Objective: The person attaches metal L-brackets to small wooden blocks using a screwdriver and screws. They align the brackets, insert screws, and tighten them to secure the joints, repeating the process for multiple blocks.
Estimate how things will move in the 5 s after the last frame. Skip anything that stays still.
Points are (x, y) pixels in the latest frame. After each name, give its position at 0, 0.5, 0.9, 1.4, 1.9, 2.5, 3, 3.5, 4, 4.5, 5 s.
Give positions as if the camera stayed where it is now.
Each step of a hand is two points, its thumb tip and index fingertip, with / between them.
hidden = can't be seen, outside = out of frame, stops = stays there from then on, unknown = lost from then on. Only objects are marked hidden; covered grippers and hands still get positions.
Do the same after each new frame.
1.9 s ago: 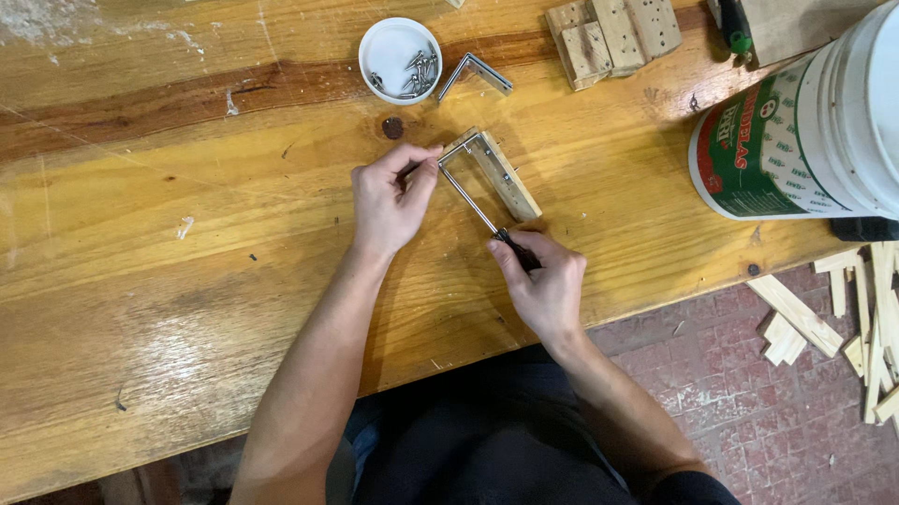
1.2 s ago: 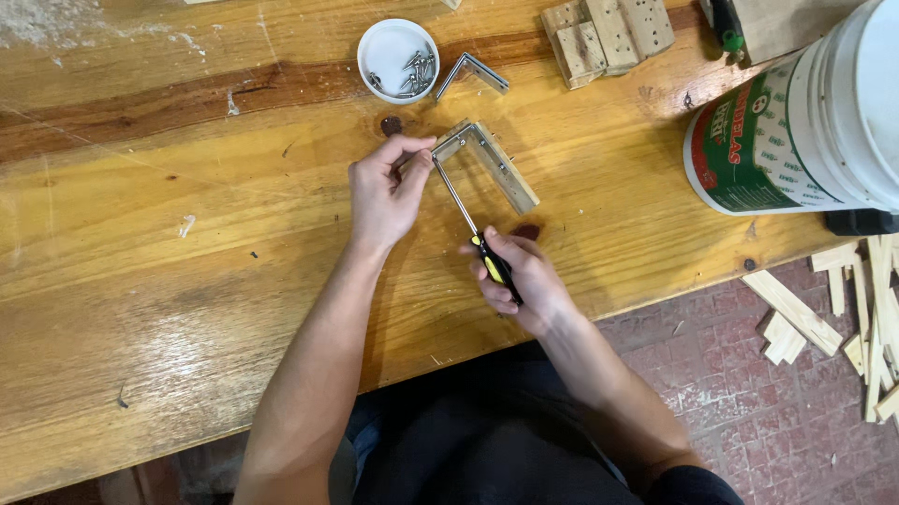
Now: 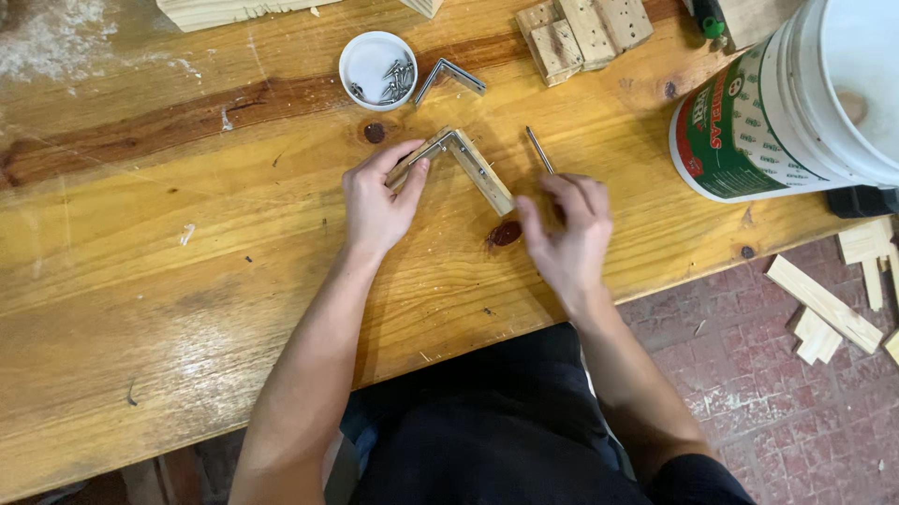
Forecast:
L-shaped wooden assembly with brackets: (464, 159) (443, 141) (373, 153) (288, 180) (228, 185) (126, 189) (112, 196) (120, 186) stops
left hand: (423, 162)/(425, 143) (417, 165)/(410, 142) (339, 187)/(330, 176) (278, 220)/(269, 212) (160, 241)/(111, 216) (136, 257)/(110, 241) (130, 250)/(104, 241) (65, 251)/(9, 253) (346, 205)/(336, 198) (417, 120)/(411, 112) (424, 126)/(415, 110)
right hand: (520, 197)/(538, 179) (486, 171)/(497, 149) (396, 180)/(409, 141) (298, 166)/(298, 154) (219, 158)/(198, 150) (101, 153)/(96, 155) (72, 158)/(69, 155) (105, 138)/(104, 139) (382, 176)/(374, 170) (474, 114)/(493, 78) (469, 117)/(488, 81)

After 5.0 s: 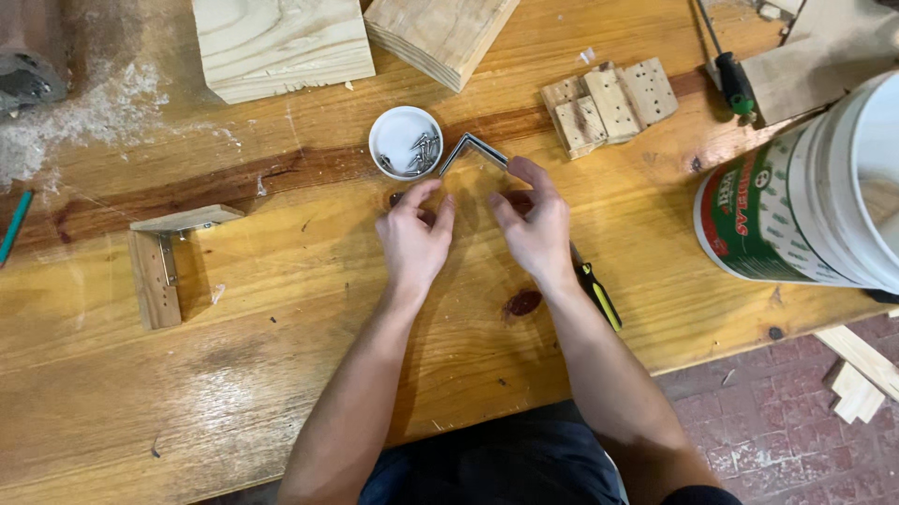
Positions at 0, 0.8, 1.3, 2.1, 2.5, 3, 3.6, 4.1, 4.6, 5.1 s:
metal L-bracket: (469, 143) (460, 194) (428, 214) (427, 216) (416, 227) (416, 227) (416, 227) (418, 220) (421, 213) (411, 203)
small drilled wooden block: (580, 122) (580, 122) (580, 122) (580, 122) (580, 122) (581, 123) (530, 158) (447, 240) (446, 265) (438, 267)
left hand: (450, 200)/(442, 185) (431, 228)/(428, 225) (402, 253)/(396, 256) (414, 243)/(400, 245) (514, 236)/(504, 227) (588, 156)/(569, 101) (553, 189)/(506, 137) (403, 228)/(390, 226) (403, 228)/(396, 233) (387, 216)/(386, 223)
right hand: (494, 196)/(514, 161) (485, 213)/(479, 210) (461, 236)/(448, 228) (459, 235)/(456, 222) (530, 229)/(529, 219) (613, 202)/(614, 192) (566, 187)/(578, 156) (468, 238)/(463, 212) (462, 262)/(456, 236) (459, 259)/(453, 245)

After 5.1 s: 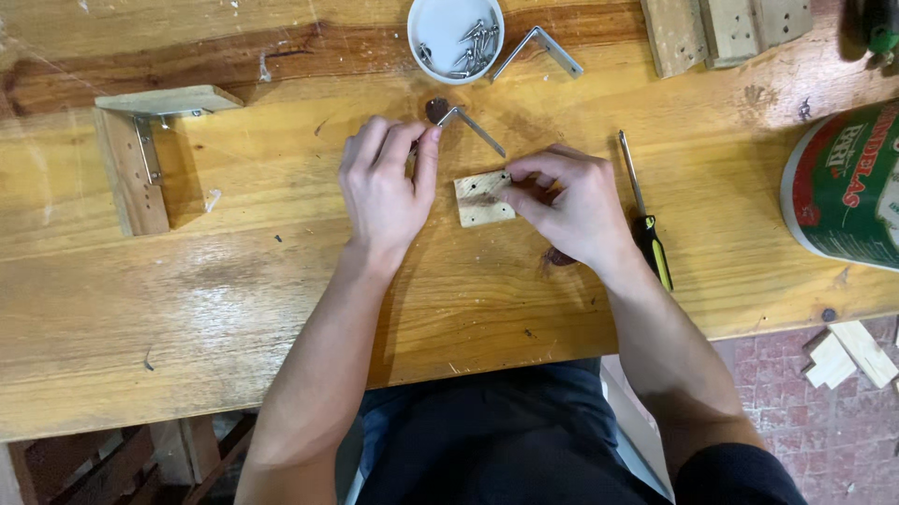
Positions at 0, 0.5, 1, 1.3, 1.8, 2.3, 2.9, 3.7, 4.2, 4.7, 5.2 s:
metal L-bracket: (459, 114) (449, 109) (445, 107) (442, 109) (441, 127) (461, 159) (487, 183) (504, 172) (514, 167) stops
small drilled wooden block: (485, 199) (483, 188) (486, 195) (494, 158) (477, 189) (479, 199) (479, 199) (484, 195) (482, 187) stops
left hand: (434, 128)/(431, 136) (421, 120)/(420, 135) (414, 118)/(417, 130) (411, 117)/(412, 133) (410, 116)/(407, 141) (443, 138)/(430, 161) (497, 188)/(499, 162) (492, 195)/(475, 167) (497, 181)/(487, 147) (497, 172)/(492, 146) (496, 173)/(491, 149)
right hand: (510, 192)/(507, 174) (505, 205)/(493, 169) (519, 185)/(511, 208) (519, 161)/(510, 148) (495, 208)/(495, 197) (508, 195)/(502, 161) (505, 196)/(498, 174) (513, 180)/(510, 161) (516, 176)/(518, 154) (514, 168)/(517, 154) (508, 171)/(517, 156)

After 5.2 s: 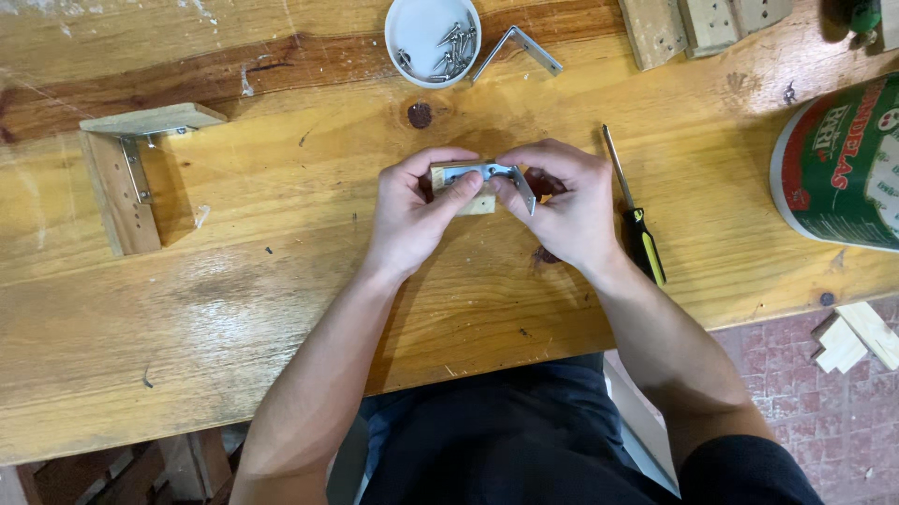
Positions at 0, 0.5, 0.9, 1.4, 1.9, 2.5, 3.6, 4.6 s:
metal L-bracket: (499, 173) (497, 172) (490, 168) (464, 141) (459, 137) (458, 133) (455, 150) (450, 151)
small drilled wooden block: (464, 189) (462, 190) (452, 185) (418, 157) (415, 151) (414, 148) (426, 165) (428, 168)
left hand: (479, 175)/(474, 152) (481, 177)/(471, 155) (475, 171)/(463, 151) (450, 154)/(443, 132) (438, 151)/(431, 134) (435, 148)/(428, 132) (455, 162)/(446, 138) (451, 159)/(443, 137)
right hand: (491, 173)/(498, 157) (492, 174)/(497, 160) (487, 185)/(492, 147) (532, 147)/(526, 135) (452, 64)/(444, 55) (445, 59)/(435, 51) (474, 160)/(460, 116) (470, 150)/(467, 118)

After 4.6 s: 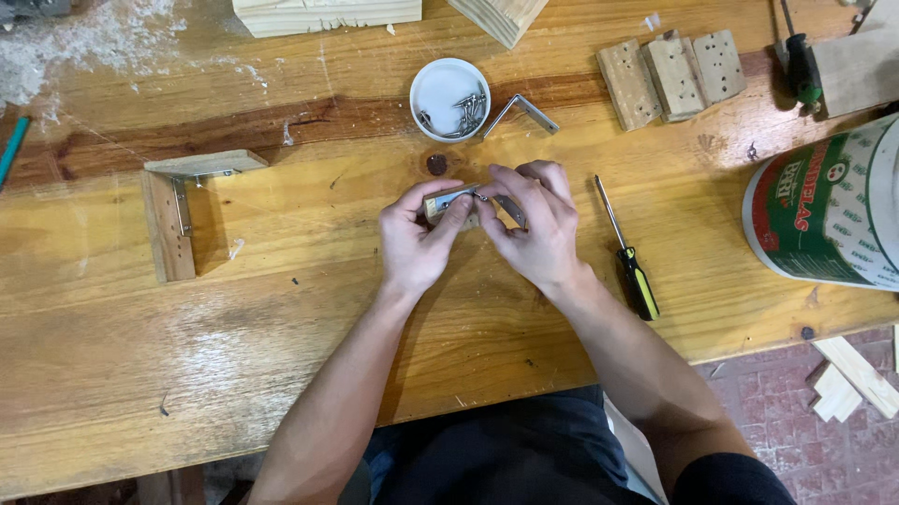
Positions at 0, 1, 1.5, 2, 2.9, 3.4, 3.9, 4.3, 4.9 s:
black and yellow screwdriver: (625, 248) (625, 248) (625, 248) (625, 248) (643, 257) (550, 278) (533, 258) stops
metal L-bracket: (468, 195) (478, 187) (480, 191) (470, 179) (498, 187) (486, 175) (483, 175) (488, 178) (485, 171)
small drilled wooden block: (448, 209) (450, 209) (452, 213) (451, 204) (469, 211) (453, 197) stops
right hand: (487, 194)/(487, 167) (480, 193)/(480, 174) (481, 196)/(479, 181) (528, 219)/(536, 165) (641, 278)/(657, 264) (559, 295)/(559, 282) (543, 273)/(544, 262) (530, 277)/(549, 256) (543, 258)/(539, 257)

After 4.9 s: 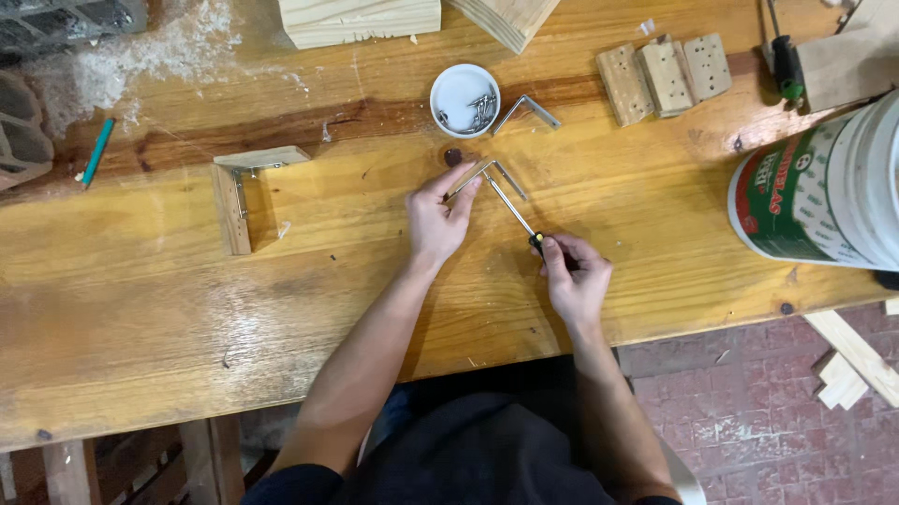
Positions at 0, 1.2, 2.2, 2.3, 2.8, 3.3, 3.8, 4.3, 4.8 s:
black and yellow screwdriver: (534, 236) (538, 232) (536, 237) (537, 240) (541, 238) (538, 238) (535, 237) (602, 216) (605, 216)
right hand: (544, 239)/(540, 238) (539, 248)/(554, 241) (546, 246)/(542, 249) (549, 239)/(539, 255) (542, 251)/(553, 245) (532, 258)/(548, 244) (538, 252)/(533, 243) (599, 228)/(611, 215) (590, 220)/(617, 197)

